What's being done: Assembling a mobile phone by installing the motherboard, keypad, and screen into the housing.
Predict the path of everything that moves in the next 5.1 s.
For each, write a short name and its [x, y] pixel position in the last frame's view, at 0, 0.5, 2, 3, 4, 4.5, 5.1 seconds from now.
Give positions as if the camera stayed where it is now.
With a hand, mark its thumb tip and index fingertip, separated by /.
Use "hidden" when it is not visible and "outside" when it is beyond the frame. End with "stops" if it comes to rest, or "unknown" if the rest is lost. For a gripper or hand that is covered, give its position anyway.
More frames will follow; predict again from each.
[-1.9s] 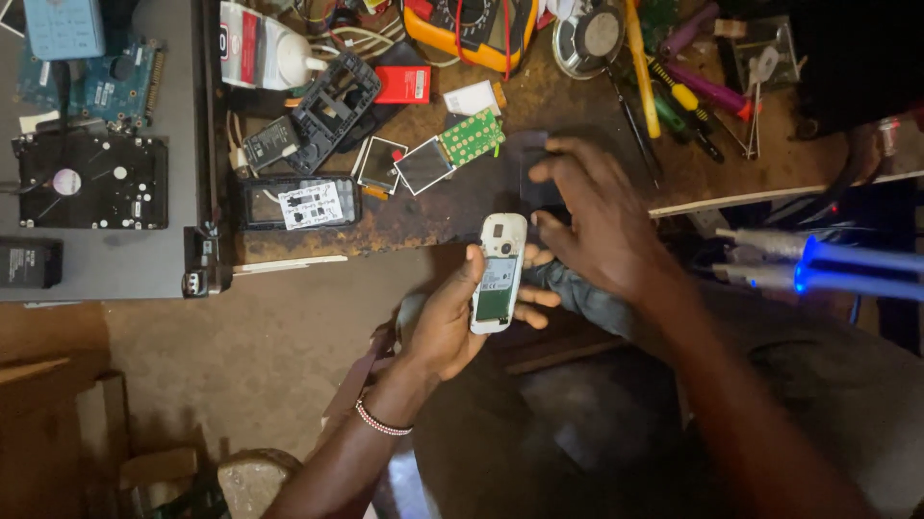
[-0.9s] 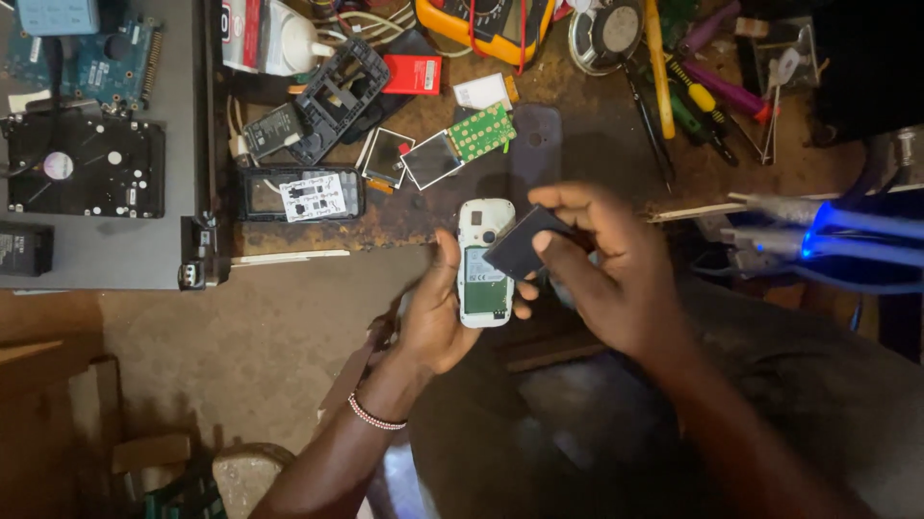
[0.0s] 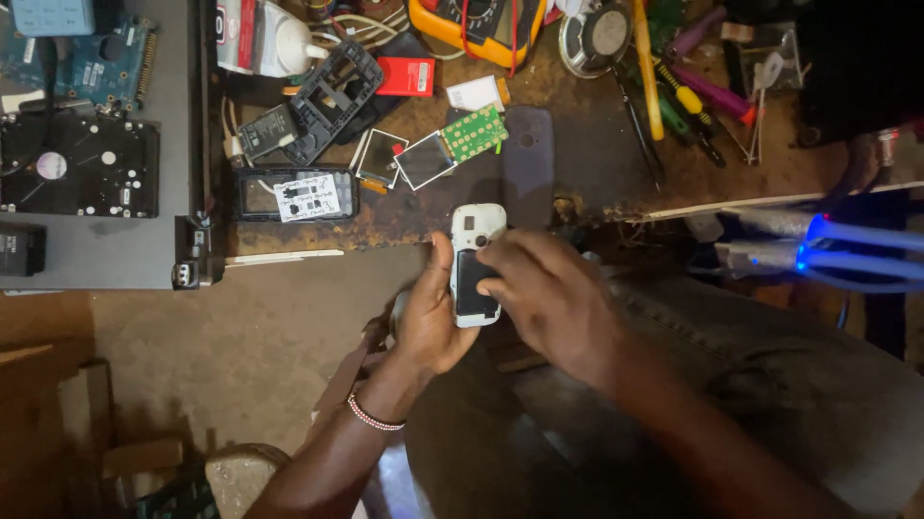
white Nokia keypad phone: [476, 265] [481, 270] [456, 279] [489, 227] stops
left hand: [436, 236]/[496, 225] [442, 225]/[509, 246] [418, 241]/[433, 279] [460, 250]/[491, 234] [462, 245]/[493, 252] [460, 241]/[494, 232] [461, 240]/[496, 233]
right hand: [481, 287]/[478, 251] [483, 285]/[481, 269] [485, 299]/[492, 313] [511, 250]/[497, 259] [512, 244]/[492, 251] [509, 247]/[497, 258] [509, 244]/[496, 262]

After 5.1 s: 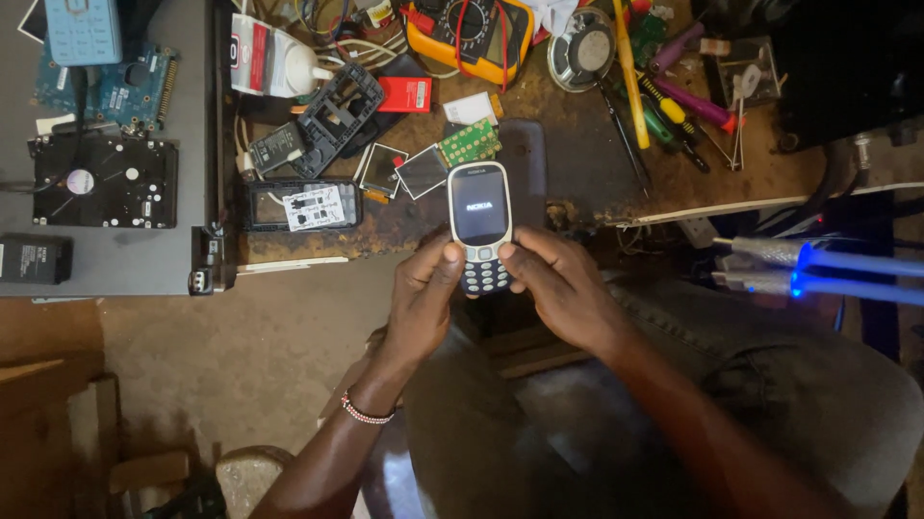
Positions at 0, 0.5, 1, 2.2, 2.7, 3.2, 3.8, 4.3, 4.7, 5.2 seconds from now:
left hand: [455, 244]/[488, 237] [495, 265]/[490, 235] [475, 262]/[488, 228] [444, 242]/[479, 242] [472, 251]/[484, 240] [479, 263]/[479, 230] [487, 269]/[490, 234] [480, 263]/[493, 247] [484, 254]/[496, 256] [482, 254]/[494, 258]
right hand: [500, 246]/[489, 265] [501, 252]/[486, 257] [505, 248]/[495, 265] [490, 249]/[504, 279] [491, 251]/[506, 277] [490, 263]/[497, 265] [498, 249]/[492, 236] [506, 243]/[492, 235] stops

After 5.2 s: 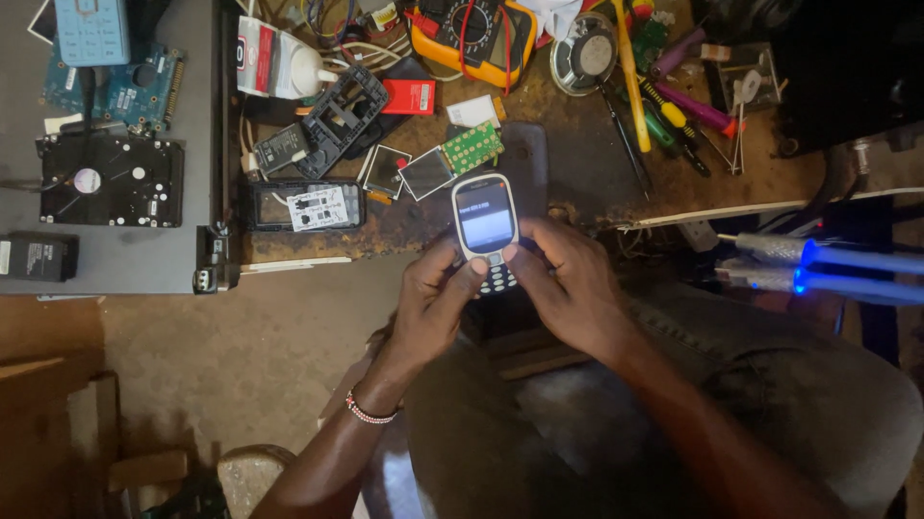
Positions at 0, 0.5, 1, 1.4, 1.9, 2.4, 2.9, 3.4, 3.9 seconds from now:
right hand: [509, 242]/[498, 235] [509, 245]/[497, 233] [495, 255]/[492, 222] [492, 257]/[490, 218] [488, 256]/[490, 216] [492, 270]/[495, 227] stops

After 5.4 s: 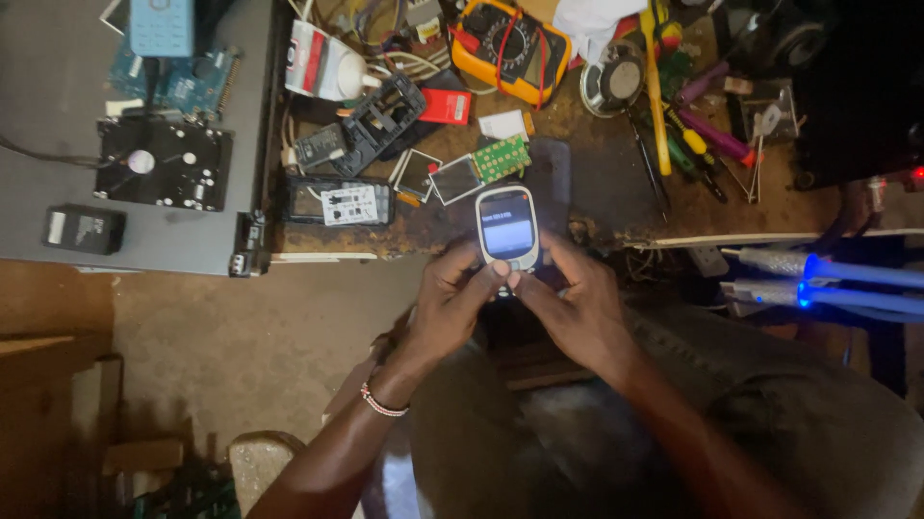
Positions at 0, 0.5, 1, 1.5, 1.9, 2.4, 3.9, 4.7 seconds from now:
left hand: [511, 256]/[517, 265] [510, 258]/[507, 274] [510, 257]/[494, 289] [509, 258]/[497, 289] [510, 258]/[496, 288] [512, 256]/[498, 290] [510, 259]/[507, 282] [512, 263]/[522, 264]

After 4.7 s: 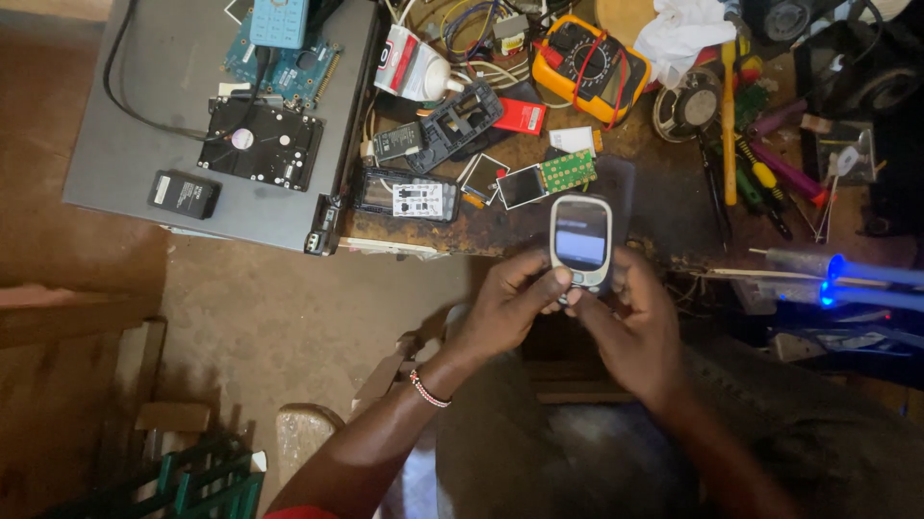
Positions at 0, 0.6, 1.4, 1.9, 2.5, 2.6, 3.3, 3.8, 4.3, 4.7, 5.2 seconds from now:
white Nokia keypad phone: [579, 252] [603, 250] [596, 245] [590, 250] stops
left hand: [573, 271]/[580, 274] [568, 273]/[579, 244] [566, 282]/[582, 260] [557, 275]/[569, 290] [553, 269]/[573, 246] [555, 269]/[573, 247] [556, 271]/[577, 255] [556, 272]/[578, 259] [555, 271]/[576, 261] [554, 269]/[576, 261] [552, 265]/[575, 253]
right hand: [578, 291]/[589, 251] [593, 289]/[614, 249] [597, 313]/[585, 255] [590, 309]/[577, 253] [596, 305]/[580, 240] [595, 303]/[582, 240] [594, 298]/[577, 251] [597, 294]/[582, 246] [596, 291]/[582, 245] [597, 292]/[582, 242] [595, 308]/[581, 239]

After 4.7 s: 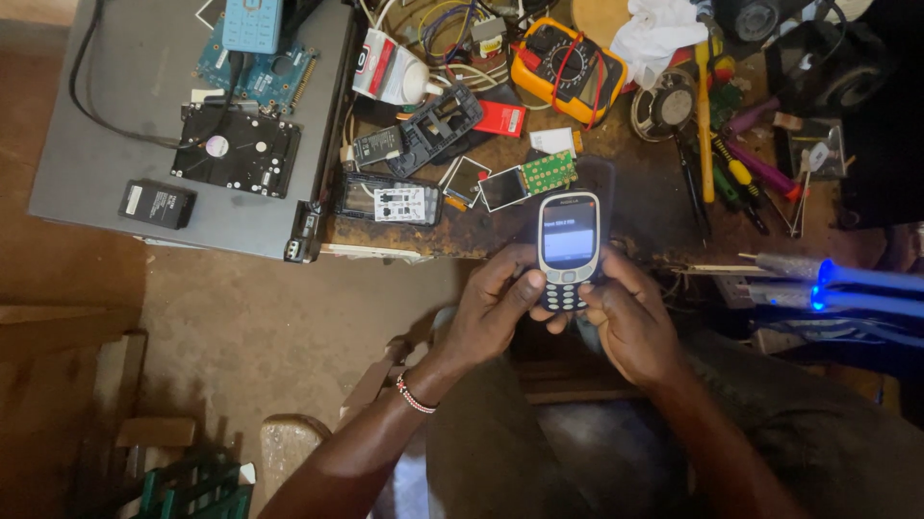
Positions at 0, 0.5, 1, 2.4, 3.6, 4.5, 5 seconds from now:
white Nokia keypad phone: [567, 252] [564, 250] [564, 250] [585, 265] stops
left hand: [535, 272]/[557, 263] [533, 268]/[556, 255] [536, 266]/[558, 252] [554, 287]/[573, 280] stops
right hand: [579, 293]/[564, 244] [578, 309]/[562, 241] [577, 311]/[559, 239] [571, 285]/[578, 260] [582, 290]/[577, 257] stops

